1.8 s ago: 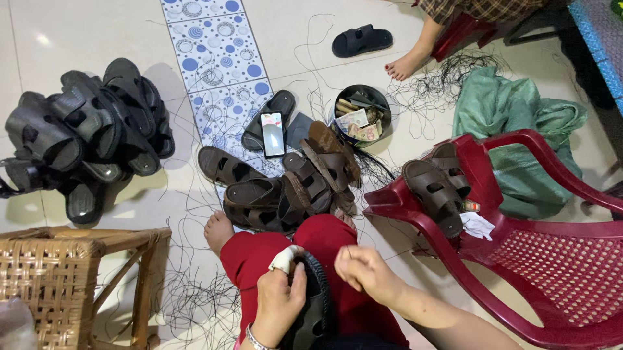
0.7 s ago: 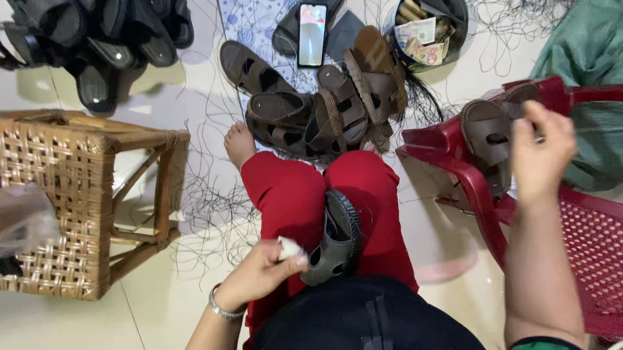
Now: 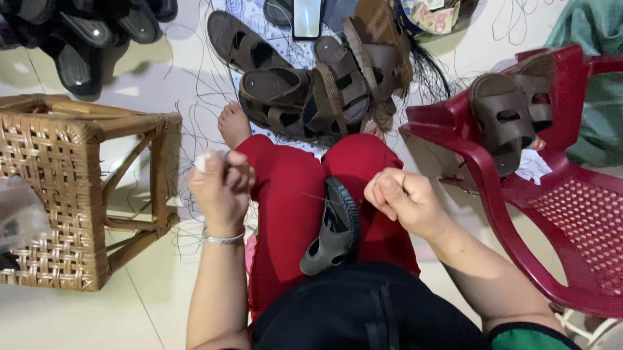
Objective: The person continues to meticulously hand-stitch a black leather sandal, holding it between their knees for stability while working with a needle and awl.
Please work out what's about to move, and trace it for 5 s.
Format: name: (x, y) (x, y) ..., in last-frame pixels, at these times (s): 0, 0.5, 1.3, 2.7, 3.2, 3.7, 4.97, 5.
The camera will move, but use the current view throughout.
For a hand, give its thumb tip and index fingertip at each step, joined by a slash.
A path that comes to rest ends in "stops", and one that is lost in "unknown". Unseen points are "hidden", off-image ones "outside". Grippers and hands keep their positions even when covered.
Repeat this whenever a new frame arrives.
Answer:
black leather sandal: (333, 228) (333, 228) (333, 228) (356, 201) (349, 189) (344, 200) stops
stitching awl: (395, 200) (388, 200) (448, 223) (394, 204) (377, 200) (378, 200) (451, 221) (433, 222)
black stitching thread: (310, 195) (300, 229) (289, 236) (272, 230) (279, 222) (317, 215) (389, 216) (382, 218)
left hand: (218, 157)/(246, 162) (236, 222)/(264, 231) (208, 224)/(195, 223) (376, 227)/(355, 167) (371, 220)/(348, 200) (363, 250)/(362, 246) (335, 201)/(328, 183) (338, 203)/(330, 183)
right hand: (382, 174)/(378, 203) (363, 203)/(361, 169) (430, 212)/(453, 166) (409, 213)/(379, 200) (381, 209)/(385, 197) (388, 205)/(384, 193) (423, 229)/(419, 211) (413, 224)/(410, 217)

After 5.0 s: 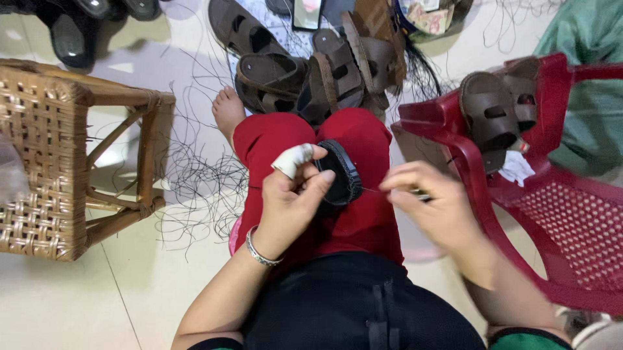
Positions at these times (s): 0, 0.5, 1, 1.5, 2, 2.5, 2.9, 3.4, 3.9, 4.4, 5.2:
black leather sandal: (338, 174) (338, 174) (338, 174) (338, 174) (338, 174) (338, 174) (353, 173) (348, 170) (331, 169) (338, 179) (322, 173)
stitching awl: (421, 194) (382, 218) (578, 105) (403, 196) (405, 204) (395, 185) (409, 185) (360, 179) (358, 182) (455, 188) (513, 115)
black stitching thread: (371, 191) (338, 206) (394, 172) (354, 189) (366, 203) (275, 187) (262, 182) (262, 182) (259, 185) (385, 190) (383, 167)
left hand: (328, 172)/(321, 152) (329, 203)/(322, 177) (318, 222)/(306, 230) (163, 145)/(193, 141) (359, 201)/(355, 178) (201, 164)/(187, 152) (370, 199)/(346, 147) (369, 194)/(344, 144) (337, 194)/(340, 183) (332, 180)/(334, 144) (300, 194)/(306, 189)
right hand: (400, 195)/(398, 191) (358, 214)/(346, 210) (556, 92)/(561, 83) (376, 198)/(365, 206) (372, 196)/(372, 203) (399, 202)/(368, 182) (431, 200)/(381, 177) (378, 179)/(378, 174) (369, 188)/(368, 177) (442, 204)/(420, 167) (493, 98)/(479, 107)

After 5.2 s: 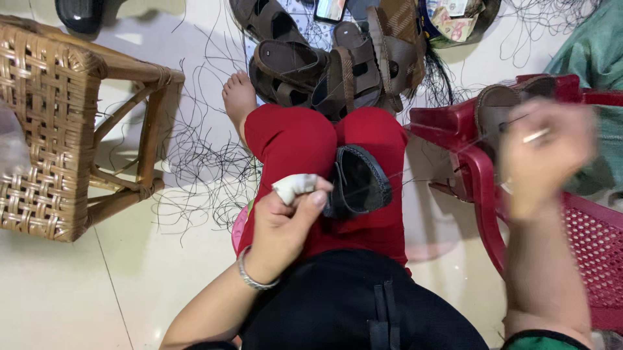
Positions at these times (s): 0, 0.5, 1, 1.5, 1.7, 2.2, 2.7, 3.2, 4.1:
stitching awl: (536, 136) (421, 207) (437, 194) (405, 195) (395, 196) (396, 216) (417, 215) (422, 212) (428, 212)
black stitching thread: (409, 177) (385, 199) (316, 178) (286, 186) (278, 175) (283, 200) stops
left hand: (327, 199)/(332, 194) (257, 163)/(295, 155) (282, 142)/(297, 137) (195, 164)/(208, 184) (203, 166)/(203, 174) (347, 228)/(342, 206) (317, 200)/(299, 169) (382, 224)/(368, 169) (385, 218)/(372, 163)
right hand: (518, 117)/(502, 124) (397, 211)/(384, 194) (425, 161)/(414, 187) (376, 200)/(372, 151) (375, 196)/(373, 145) (377, 206)/(396, 172) (417, 227)/(395, 204) (427, 232)/(392, 209) (436, 230)/(398, 206)

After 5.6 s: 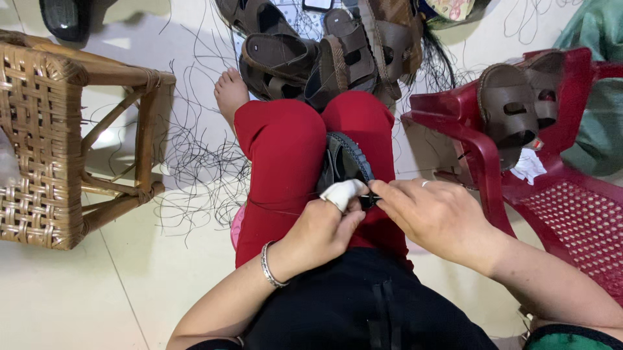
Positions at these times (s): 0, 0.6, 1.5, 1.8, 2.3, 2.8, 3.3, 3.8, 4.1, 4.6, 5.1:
black leather sandal: (346, 167) (351, 168) (348, 172) (348, 172) (348, 172) (348, 172) (363, 175) (360, 170) (352, 169) stops
stitching awl: (373, 196) (440, 211) hidden hidden (424, 197) (432, 193) (427, 196) (377, 190) (380, 190) (402, 195) (434, 210)
black stitching thread: (277, 205) (382, 205) (405, 188) (380, 205) (387, 191) (289, 188) (275, 184) (275, 184) (275, 182) (285, 189) (382, 205)
left hand: (359, 212)/(364, 187) (361, 202)/(365, 170) (331, 231)/(323, 241) (251, 167)/(284, 161) (306, 155)/(299, 151) (164, 165)/(161, 171) (383, 211)/(362, 156) (380, 205)/(359, 152) (367, 207)/(361, 195) (371, 212)/(374, 186) (367, 198)/(364, 172)
right hand: (386, 203)/(376, 187) (416, 214)/(406, 210) unknown

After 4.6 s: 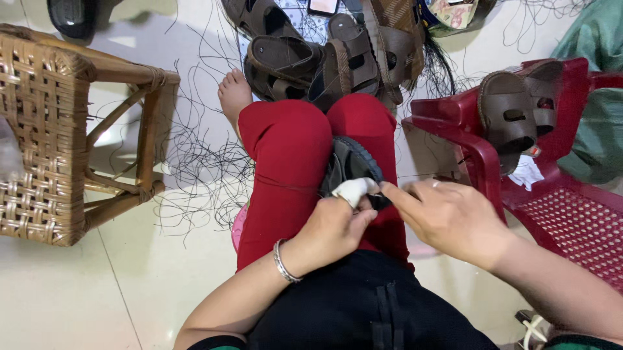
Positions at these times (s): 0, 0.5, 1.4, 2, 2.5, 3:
stitching awl: (404, 195) (436, 209) (429, 227) (440, 229) (390, 228) hidden
black stitching thread: (289, 187) (385, 203) (386, 216) (386, 217) (362, 221) (399, 185)
left hand: (373, 211)/(376, 186) (369, 197)/(367, 172) (345, 190)/(344, 177) (347, 192)/(348, 180) (353, 229)/(356, 216) (229, 181)/(231, 169)
right hand: (401, 202)/(386, 186) (413, 213)/(417, 231) (402, 222)/(400, 222) (419, 218)/(418, 244) (376, 213)/(378, 207) unknown

